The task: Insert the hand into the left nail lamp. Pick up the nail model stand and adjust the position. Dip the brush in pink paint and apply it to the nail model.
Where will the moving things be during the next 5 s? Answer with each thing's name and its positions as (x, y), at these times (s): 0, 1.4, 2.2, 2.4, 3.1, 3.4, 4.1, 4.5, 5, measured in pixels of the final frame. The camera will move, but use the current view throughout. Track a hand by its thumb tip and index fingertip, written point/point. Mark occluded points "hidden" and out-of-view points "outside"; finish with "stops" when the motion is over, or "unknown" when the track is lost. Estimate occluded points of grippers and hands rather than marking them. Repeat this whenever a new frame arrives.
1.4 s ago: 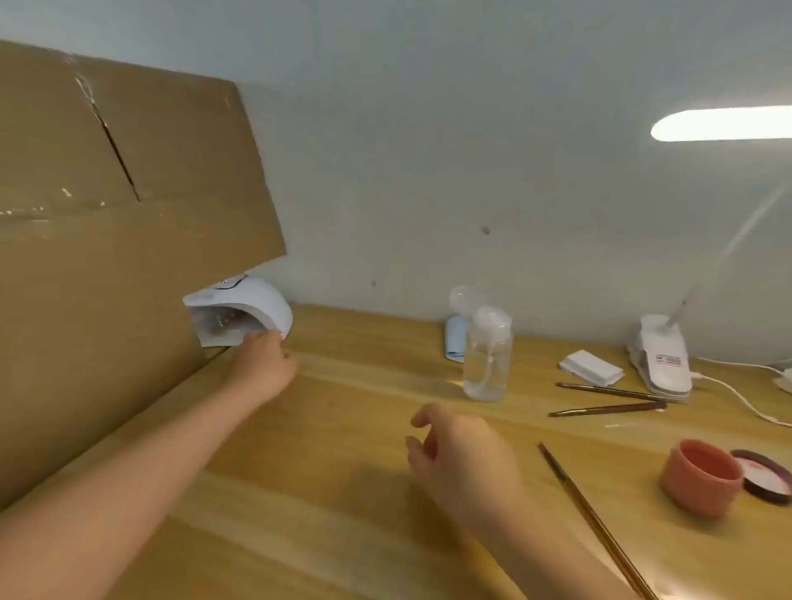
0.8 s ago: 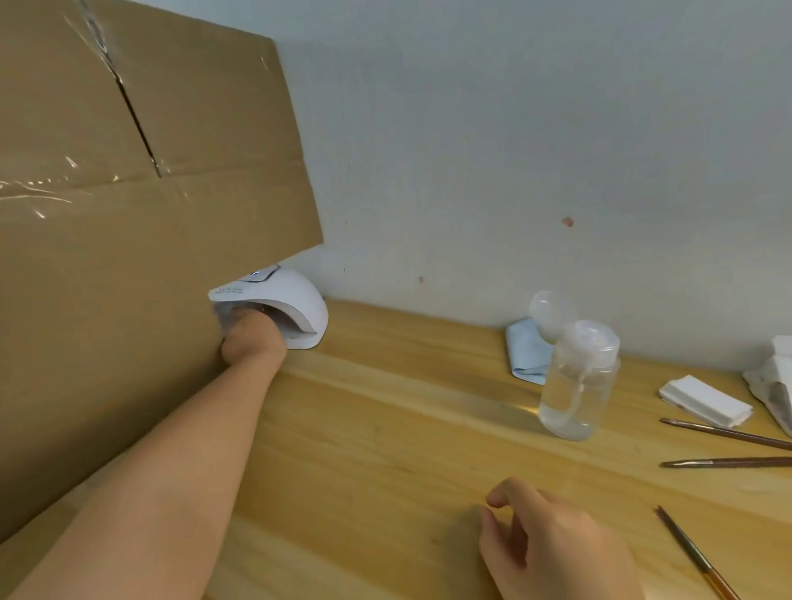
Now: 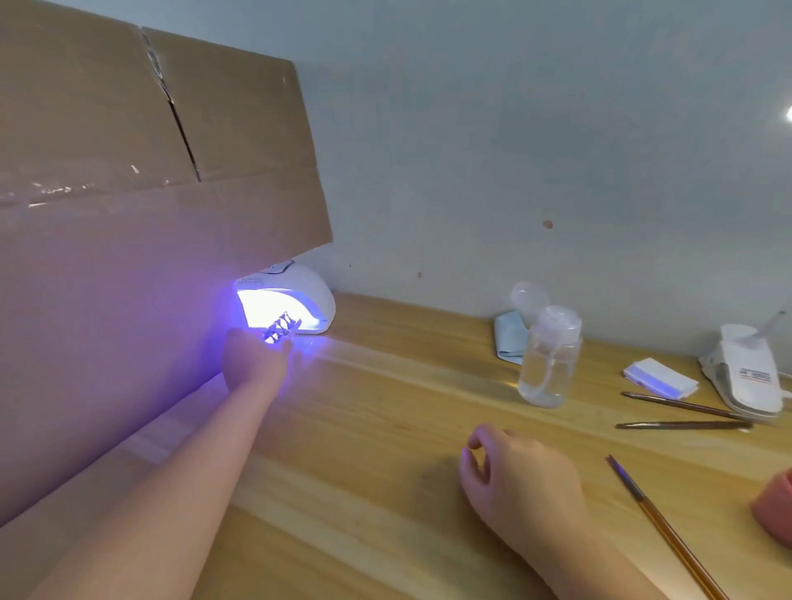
wooden nail model stand: (282, 330) outside outside stops
brown-handled nail brush: (669, 532) (669, 532) (635, 480) (677, 479) outside (788, 401) (711, 389) (672, 388) (701, 475)
left hand: (289, 340)/(269, 342) outside/(772, 543) (669, 478)/(674, 474) (678, 467)/(762, 486) outside outside (747, 389)/(743, 407) (700, 395)/(699, 408) (772, 489)/(785, 496)
right hand: (458, 438)/(467, 434) outside outside outside outside outside outside outside outside

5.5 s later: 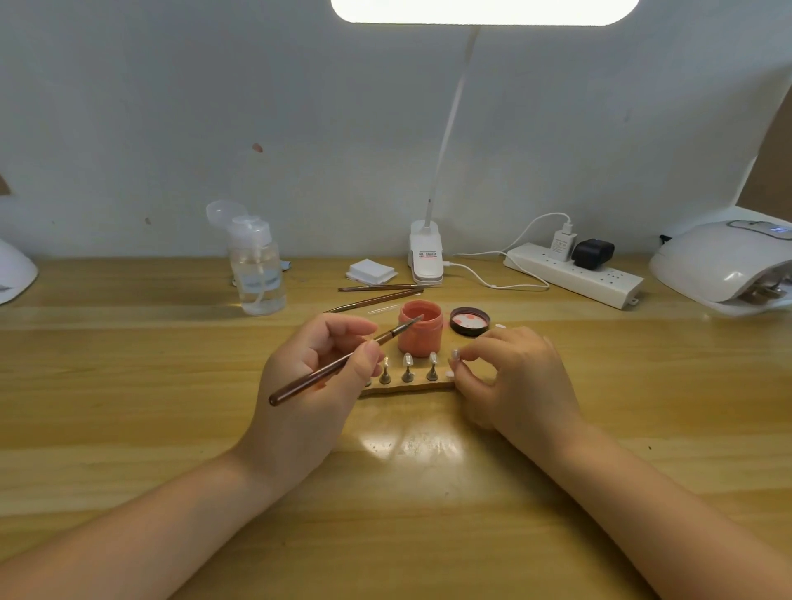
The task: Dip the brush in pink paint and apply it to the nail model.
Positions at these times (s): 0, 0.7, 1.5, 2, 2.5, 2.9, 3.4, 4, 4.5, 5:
brown-handled nail brush: (346, 360) (390, 379) (375, 388) (383, 379) (376, 394) (377, 384) (369, 251) (371, 260) (346, 284) (390, 389)
small nail model on metal peg: (454, 360) (457, 331) (453, 333) (453, 333) (454, 336) (452, 333) (457, 330) (453, 331) stops
left hand: (377, 347)/(376, 331) (415, 365)/(423, 344) (406, 367)/(410, 361) (412, 363)/(417, 348) (407, 370)/(416, 363) (408, 365)/(418, 355) (385, 258)/(387, 271) (383, 269)/(388, 278) (368, 282)/(376, 278) (426, 368)/(427, 363)
right hand: (457, 362)/(456, 362) (456, 342)/(456, 324) (453, 343)/(454, 329) (452, 342)/(451, 328) (453, 342)/(452, 329) (453, 343)/(451, 329) (457, 341)/(455, 328) (454, 344)/(452, 332) stops

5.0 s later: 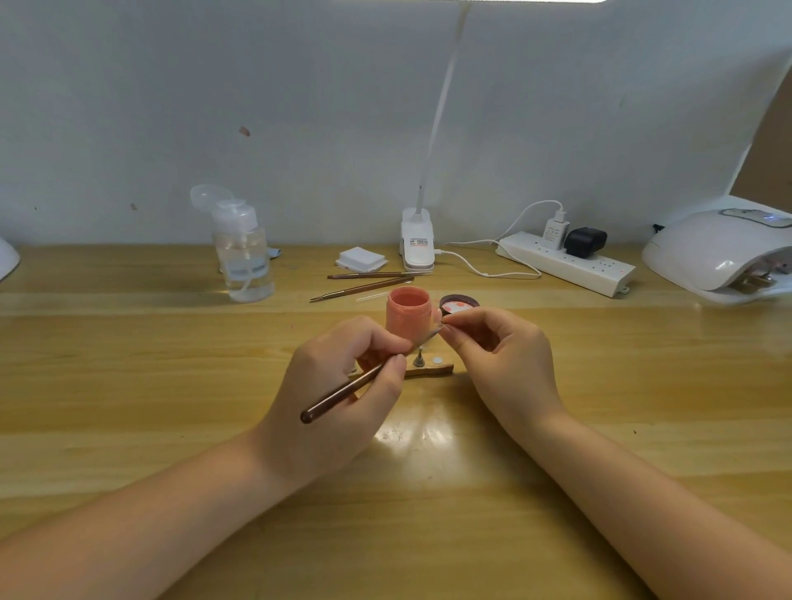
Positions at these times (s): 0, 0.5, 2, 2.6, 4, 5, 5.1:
brown-handled nail brush: (372, 372) (363, 355) (327, 294) (390, 259) (372, 354) (372, 357) (359, 365)
left hand: (408, 351)/(411, 347) (400, 335)/(406, 327) (364, 277)/(374, 282) (401, 274)/(398, 277) (407, 340)/(414, 326) (403, 342)/(414, 330) (394, 344)/(403, 340)

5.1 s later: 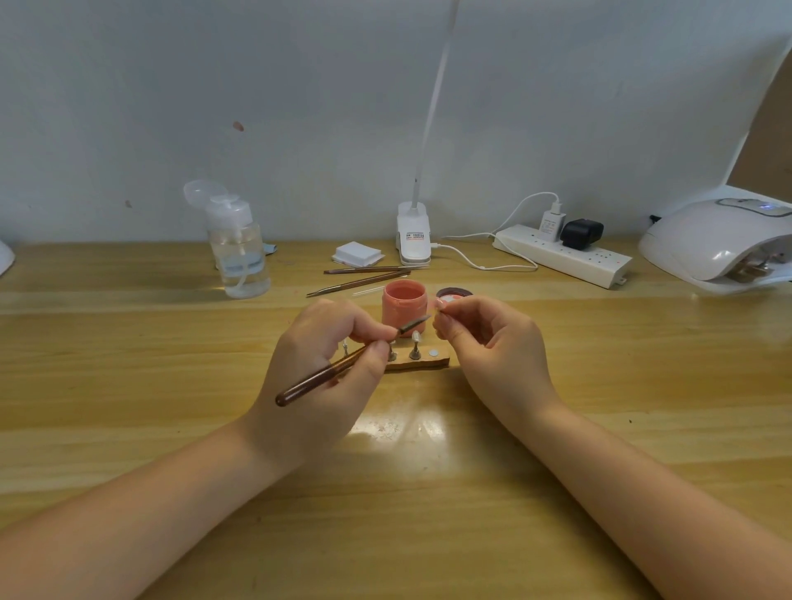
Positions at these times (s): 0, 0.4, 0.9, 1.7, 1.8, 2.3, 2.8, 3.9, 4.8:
brown-handled nail brush: (354, 358) (363, 351) (356, 368) (357, 238) (370, 237) (338, 247) (327, 283) (365, 351) (350, 356)
left hand: (388, 336)/(398, 332) (397, 333)/(408, 323) (388, 341)/(398, 339) (373, 238)/(381, 255) (385, 241)/(385, 252) (351, 254)/(358, 263) (351, 277)/(367, 277) (396, 330)/(408, 323) (386, 332)/(397, 335)

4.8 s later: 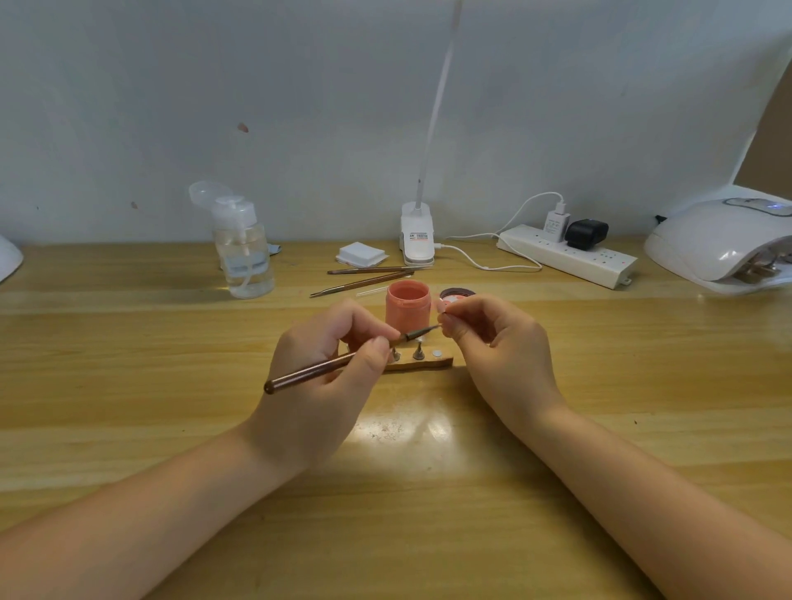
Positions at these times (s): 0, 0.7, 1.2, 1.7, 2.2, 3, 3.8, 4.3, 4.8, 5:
wooden nail model stand: (396, 364) (396, 364) (396, 364) (396, 364) (410, 362) (412, 357) (401, 356) stops
brown-handled nail brush: (354, 356) (361, 334) (340, 341) (328, 333) (333, 336) (335, 315) (394, 258) (338, 259) (316, 273) (341, 338)
small nail model on metal peg: (442, 308) (440, 308) (446, 304) (439, 338) (456, 343) (455, 330) (455, 329) (454, 329) hidden hidden
small nail model on metal peg: (418, 349) (418, 349) (418, 349) (418, 349) (438, 343) (439, 335) (419, 345) (400, 367) (423, 327) (427, 318)
left hand: (390, 332)/(401, 335) (394, 319)/(404, 313) (379, 315)/(389, 314) (351, 310)/(363, 304) (354, 316)/(365, 309) (356, 295)/(369, 294) (407, 272)/(405, 275) (348, 263)/(358, 271) (330, 267)/(344, 264) (373, 322)/(389, 308)
right hand: (443, 321)/(437, 310) (441, 321)/(437, 310) (444, 318)/(443, 310) (436, 335)/(437, 339) (435, 341)/(457, 360) (434, 330)/(439, 341) (423, 350)/(423, 352) (397, 372)/(400, 368) (425, 335)/(425, 332) (429, 332)/(432, 326)

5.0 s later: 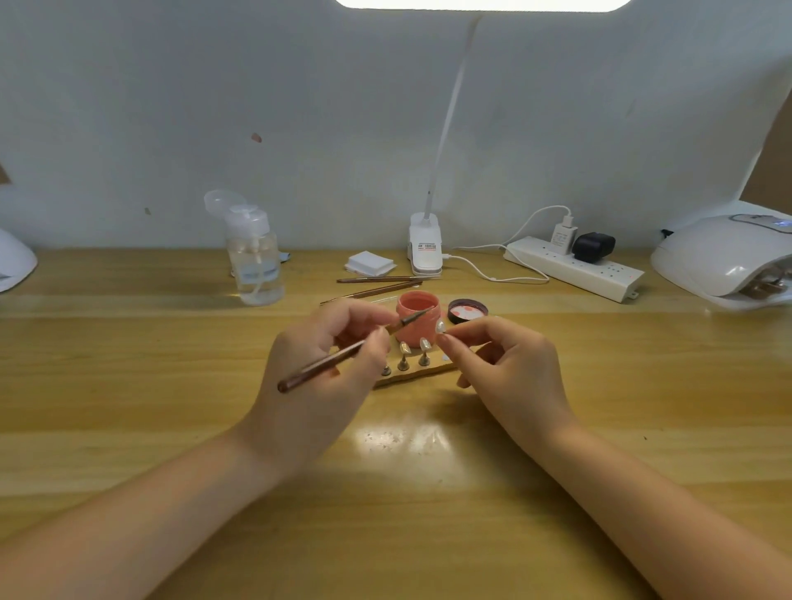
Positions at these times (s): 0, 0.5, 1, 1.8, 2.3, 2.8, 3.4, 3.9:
brown-handled nail brush: (355, 349) (360, 371) (369, 365) (368, 371) (366, 378) (362, 374) (383, 253) (371, 256)
left hand: (387, 334)/(403, 320) (394, 350)/(411, 343) (398, 347)/(412, 335) (399, 350)/(414, 345) (401, 355)/(414, 351) (401, 350)/(412, 349) (397, 253)/(403, 269) (382, 261)/(388, 270)

